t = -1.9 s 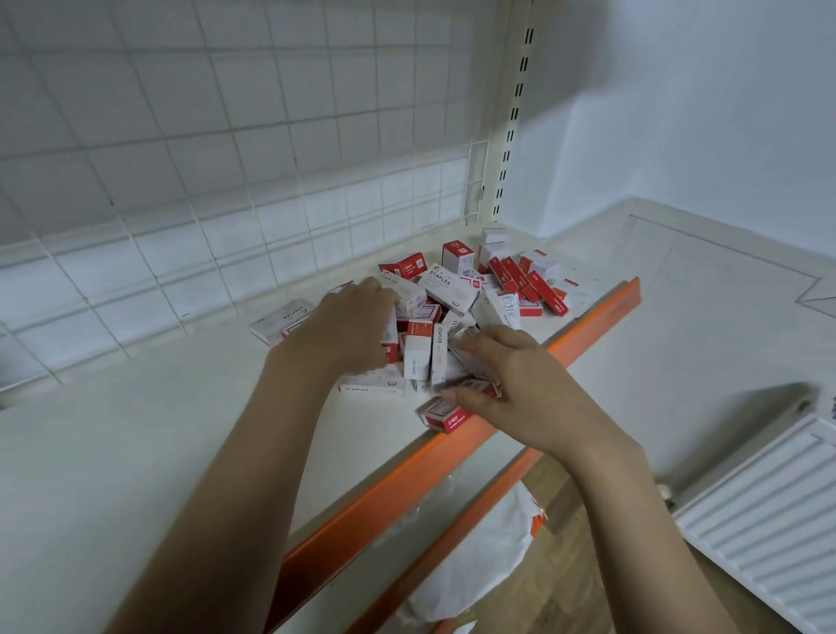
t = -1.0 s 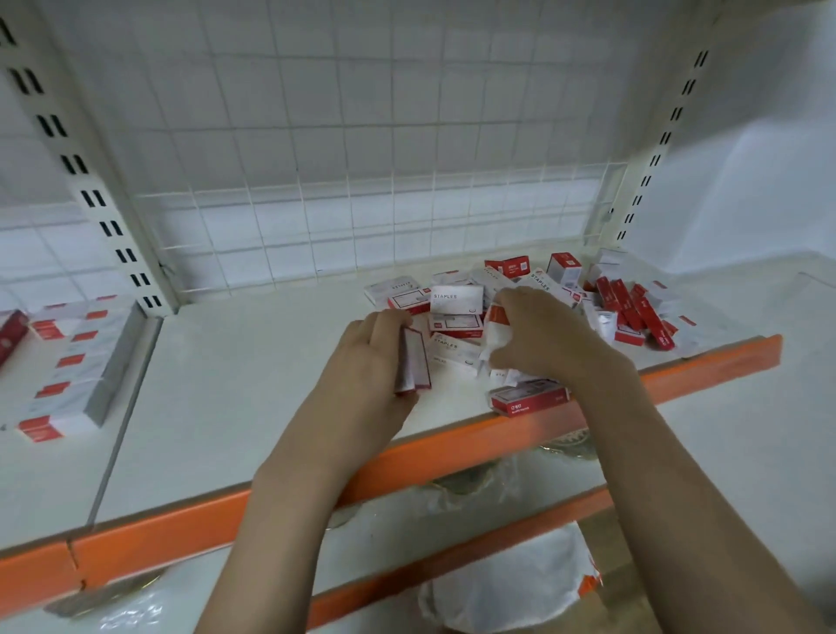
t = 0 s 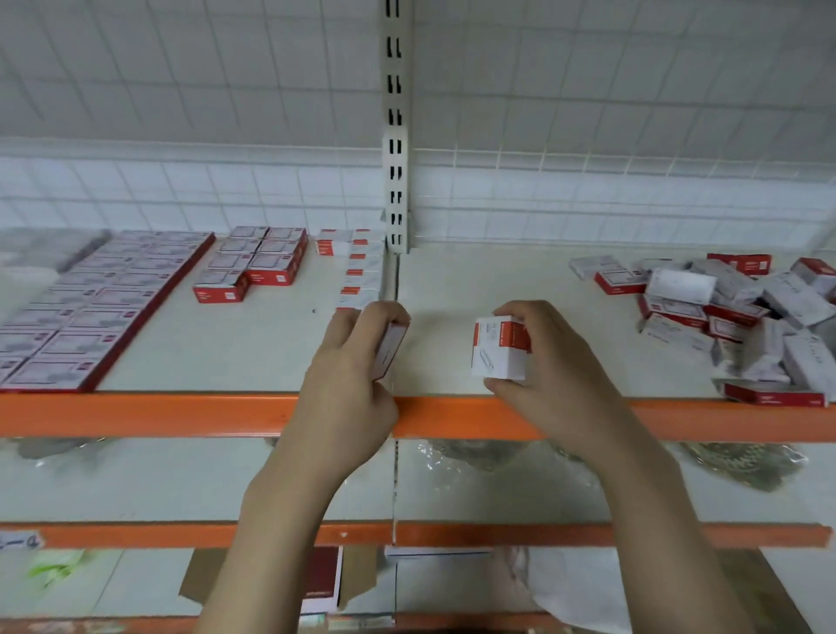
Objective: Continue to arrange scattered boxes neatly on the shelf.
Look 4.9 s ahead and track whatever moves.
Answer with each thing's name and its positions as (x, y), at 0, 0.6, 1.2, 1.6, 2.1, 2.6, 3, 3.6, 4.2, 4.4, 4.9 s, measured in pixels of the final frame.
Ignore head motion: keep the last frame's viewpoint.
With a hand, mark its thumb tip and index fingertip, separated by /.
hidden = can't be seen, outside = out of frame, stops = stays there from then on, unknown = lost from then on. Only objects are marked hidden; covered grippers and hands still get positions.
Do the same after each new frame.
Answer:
red and white chunky box: (389, 349) (254, 328) (280, 322) (272, 339) (263, 324) (249, 327) (251, 316) (267, 317) (275, 300) (277, 302) (285, 289)
white and orange paper clip box: (500, 348) (355, 342) (366, 329) (387, 346) (368, 342) (353, 344) (356, 340) (361, 338) (350, 327) stops
left hand: (357, 389)/(413, 322) (250, 351)/(217, 248) (278, 339)/(266, 278) (282, 347)/(270, 275) (273, 344)/(239, 292) (256, 340)/(232, 285) (265, 341)/(245, 271) (259, 330)/(252, 291) (263, 301)/(264, 269) (255, 306)/(263, 276) (261, 289)/(273, 264)
right hand: (488, 373)/(493, 312) (371, 371)/(322, 310) (344, 349)/(353, 286) (366, 363)/(360, 318) (342, 363)/(351, 316) (324, 358)/(338, 314) (331, 351)/(343, 307) (340, 344)/(344, 309) (317, 316)/(333, 284) stops

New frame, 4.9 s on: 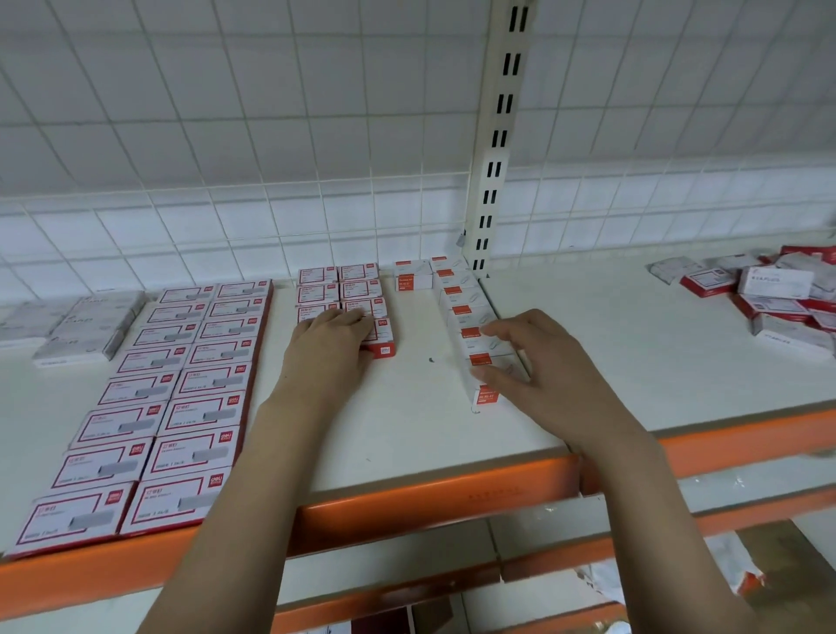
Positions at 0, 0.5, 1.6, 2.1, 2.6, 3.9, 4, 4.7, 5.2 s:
white staples box: (674, 269) (674, 269) hidden (707, 266) (731, 259) (548, 314) (494, 321) (284, 372) (290, 344)
white staples box: (776, 282) (776, 282) (776, 282) (778, 282) (753, 284) (590, 323) (552, 329) (411, 359) (385, 345)
left hand: (369, 344)/(370, 312) (459, 337)/(467, 290) (691, 284)/(707, 254) (687, 269)/(685, 266) (692, 272)/(709, 250) (545, 346)/(542, 273) (500, 343)/(488, 277) (302, 362)/(294, 359) (309, 346)/(298, 325)
right hand: (475, 367)/(476, 329) (527, 395)/(542, 356) outside/(832, 282) (824, 291)/(807, 268) (784, 282)/(772, 249) (604, 320)/(605, 307) (561, 329)/(565, 316) (396, 368)/(399, 352) (372, 348)/(373, 332)

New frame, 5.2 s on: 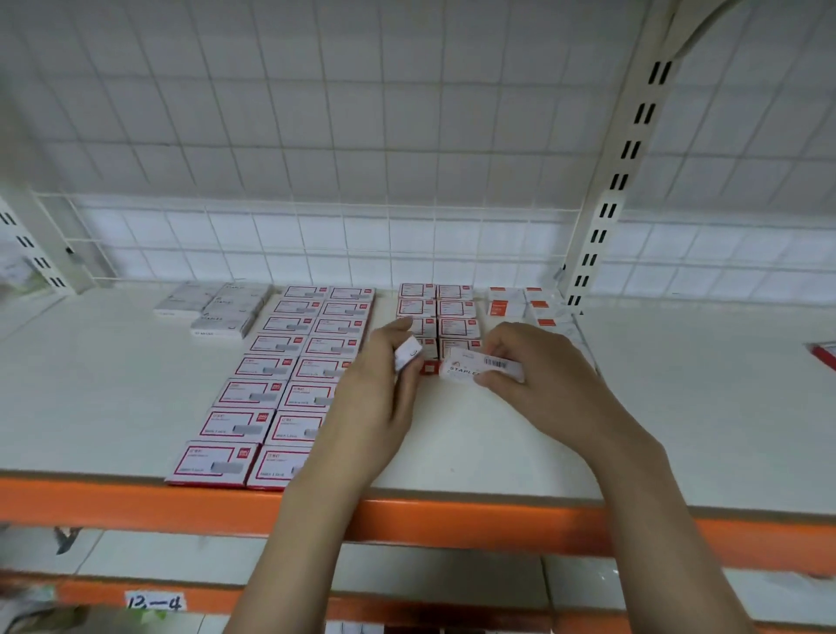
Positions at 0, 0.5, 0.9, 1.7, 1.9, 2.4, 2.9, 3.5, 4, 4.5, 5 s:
white staples box: (408, 352) (421, 342) (409, 329) (231, 325) (188, 335) (160, 329) (174, 335) (182, 321) (163, 323) stops
white staples box: (481, 366) (491, 354) (471, 336) (265, 319) (232, 326) (185, 330) (171, 352) (167, 354) (160, 345) (159, 337) (158, 345)
left hand: (422, 356)/(414, 336) (405, 372)/(424, 322) (404, 339)/(410, 297) (229, 335)/(242, 278) (196, 350)/(205, 306) (167, 338)/(177, 309) (145, 341)/(169, 334) (149, 324)/(177, 320) (133, 355)/(153, 328) (135, 372)/(152, 349) (278, 369)/(294, 334)
right hand: (475, 367)/(476, 352) (486, 354)/(485, 341) (469, 337)/(468, 326) (279, 336)/(291, 281) (257, 352)/(257, 290) (214, 350)/(218, 311) (197, 367)/(200, 325) (191, 369)/(207, 334) (189, 377)/(193, 363) (192, 372)/(196, 344) (345, 395)/(354, 352)

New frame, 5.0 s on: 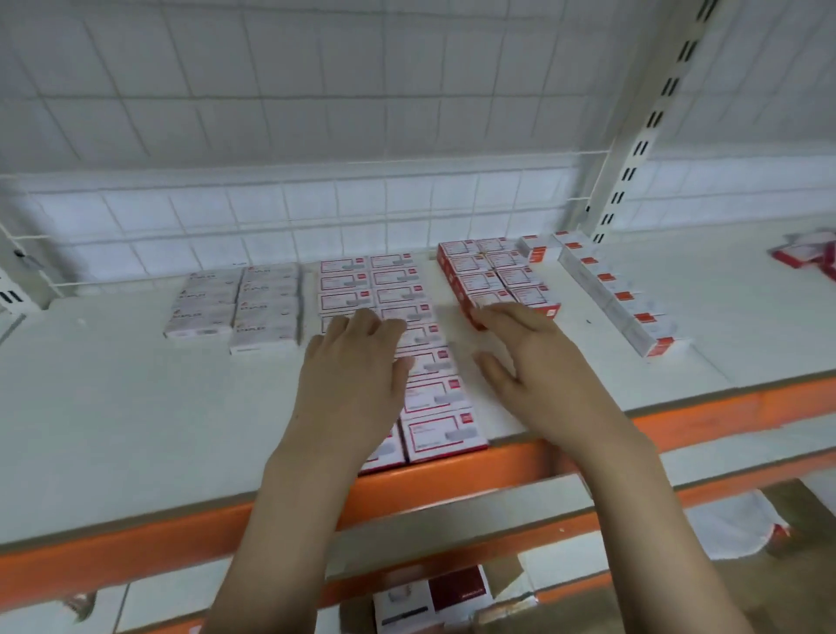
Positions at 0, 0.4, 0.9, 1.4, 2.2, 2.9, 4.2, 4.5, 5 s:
white staples box: hidden outside outside outside outside outside outside (803, 301) (696, 299)
white staples box: hidden outside outside outside outside outside outside outside (753, 318)
left hand: (411, 340)/(408, 302) (806, 404)/(780, 356) outside outside outside/(816, 247) outside outside outside/(799, 269) (705, 317)/(706, 279)
right hand: (479, 353)/(471, 310) outside outside outside outside outside outside outside (750, 328)/(738, 293)

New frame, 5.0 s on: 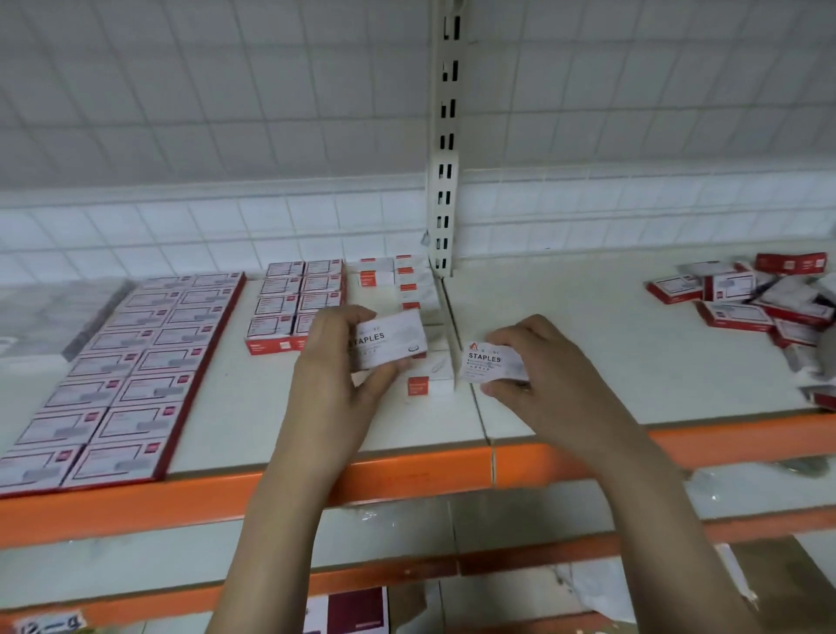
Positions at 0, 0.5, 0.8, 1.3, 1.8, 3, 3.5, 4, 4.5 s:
white staples box: (388, 339) (299, 357) (297, 335) (176, 303) outside outside outside outside outside
white staples box: (495, 362) (412, 351) (403, 333) (301, 298) (88, 325) outside outside outside outside
left hand: (404, 359)/(376, 319) (323, 375)/(303, 333) (304, 347)/(289, 311) (182, 314)/(179, 290) (2, 358)/outside outside outside outside outside
right hand: (482, 373)/(481, 333) (406, 364)/(403, 322) (400, 347)/(396, 307) (297, 314)/(302, 274) (89, 341)/(98, 298) outside outside outside (8, 381)/(2, 365)

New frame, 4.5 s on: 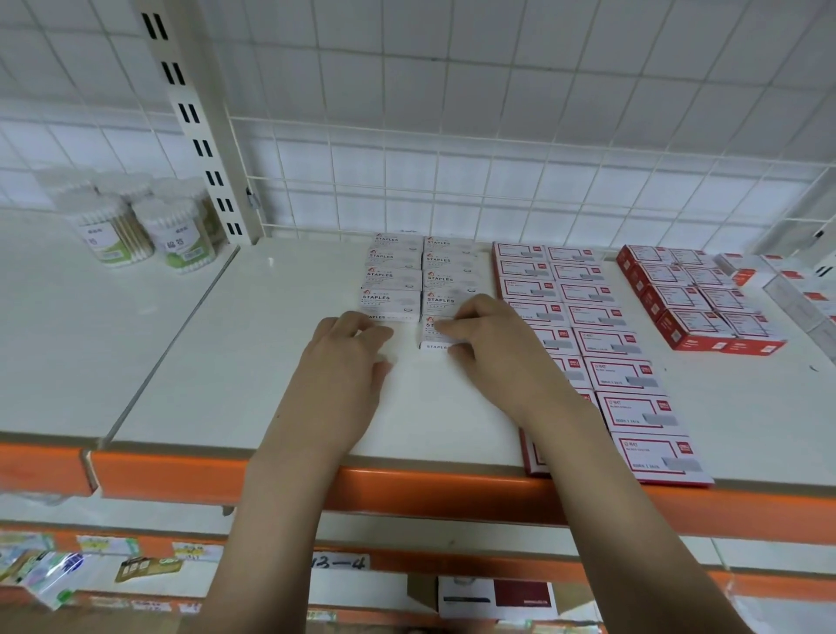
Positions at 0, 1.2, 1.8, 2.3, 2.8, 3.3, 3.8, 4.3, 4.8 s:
left hand: (372, 372)/(381, 340) outside outside outside outside outside outside outside outside
right hand: (456, 342)/(433, 321) outside outside outside outside outside outside outside outside

